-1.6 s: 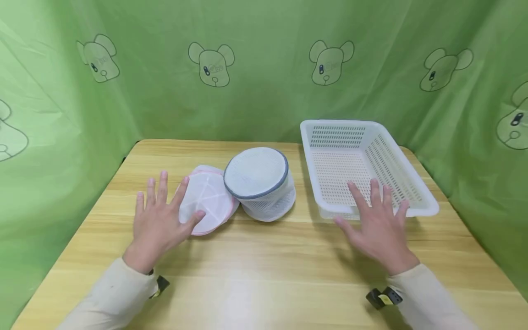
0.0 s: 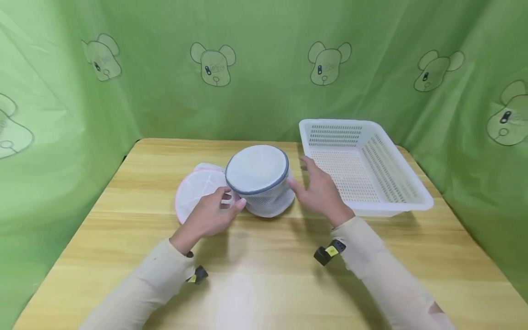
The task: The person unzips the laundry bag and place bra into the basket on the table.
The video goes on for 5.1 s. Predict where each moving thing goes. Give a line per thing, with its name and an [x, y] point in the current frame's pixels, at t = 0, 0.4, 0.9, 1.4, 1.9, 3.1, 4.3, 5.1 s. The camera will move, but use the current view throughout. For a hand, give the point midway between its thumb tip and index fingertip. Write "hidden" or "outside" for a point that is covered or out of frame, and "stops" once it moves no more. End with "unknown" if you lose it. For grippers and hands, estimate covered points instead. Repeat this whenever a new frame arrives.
left hand: [252, 194] [256, 195] [259, 189] [258, 188] [249, 183] [240, 176] [285, 184] [283, 187]
right hand: [306, 168] [299, 162] [299, 164] [299, 166] [306, 163] [297, 185] [284, 193] [285, 198]

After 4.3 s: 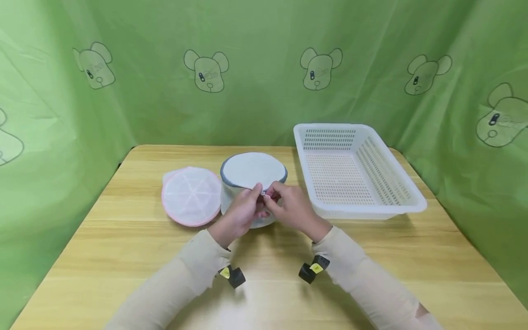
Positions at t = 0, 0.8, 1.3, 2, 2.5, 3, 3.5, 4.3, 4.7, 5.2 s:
left hand: [280, 188] [277, 191] [276, 191] [271, 189] [265, 188] [259, 186] [255, 185] [247, 184] stops
right hand: [279, 198] [280, 202] [283, 203] [290, 202] [292, 201] [293, 201] [293, 201] [294, 202] stops

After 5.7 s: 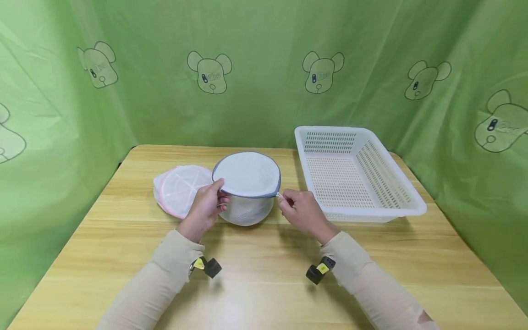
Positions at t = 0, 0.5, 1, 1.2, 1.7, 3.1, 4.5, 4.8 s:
left hand: [239, 183] [236, 182] [233, 179] [233, 177] [256, 198] [275, 202] stops
right hand: [297, 203] [301, 202] [301, 202] [299, 203] [293, 205] [286, 212] [293, 208] [295, 206]

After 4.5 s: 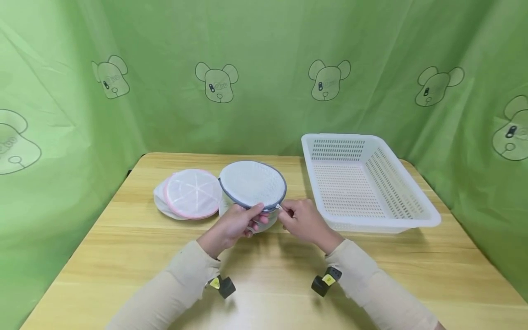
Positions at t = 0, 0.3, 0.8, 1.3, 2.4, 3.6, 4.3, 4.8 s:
left hand: [279, 211] [279, 211] [278, 212] [278, 213] [273, 213] [258, 210] [255, 202] [262, 200]
right hand: [298, 216] [300, 215] [303, 213] [304, 212] [307, 210] [310, 209] [307, 209] [304, 214]

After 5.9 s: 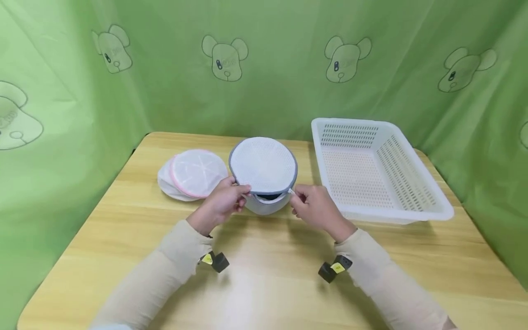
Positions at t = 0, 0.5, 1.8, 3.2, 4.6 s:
left hand: [263, 186] [261, 186] [257, 184] [287, 197] [259, 197]
right hand: [311, 201] [314, 199] [316, 197] [300, 207] [317, 198]

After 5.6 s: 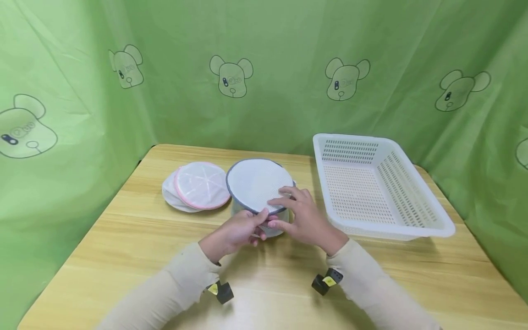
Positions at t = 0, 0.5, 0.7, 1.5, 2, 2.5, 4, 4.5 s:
white mesh laundry bag with blue trim: [259, 194] [262, 196] [260, 197] [264, 198] [265, 200] [266, 200] [264, 206] [263, 204]
left hand: [286, 217] [264, 209] [245, 193] [244, 195] [251, 205] [252, 206] [257, 203] [264, 205]
right hand: [283, 211] [296, 206] [302, 203] [318, 179] [322, 172] [327, 168] [278, 183] [265, 212]

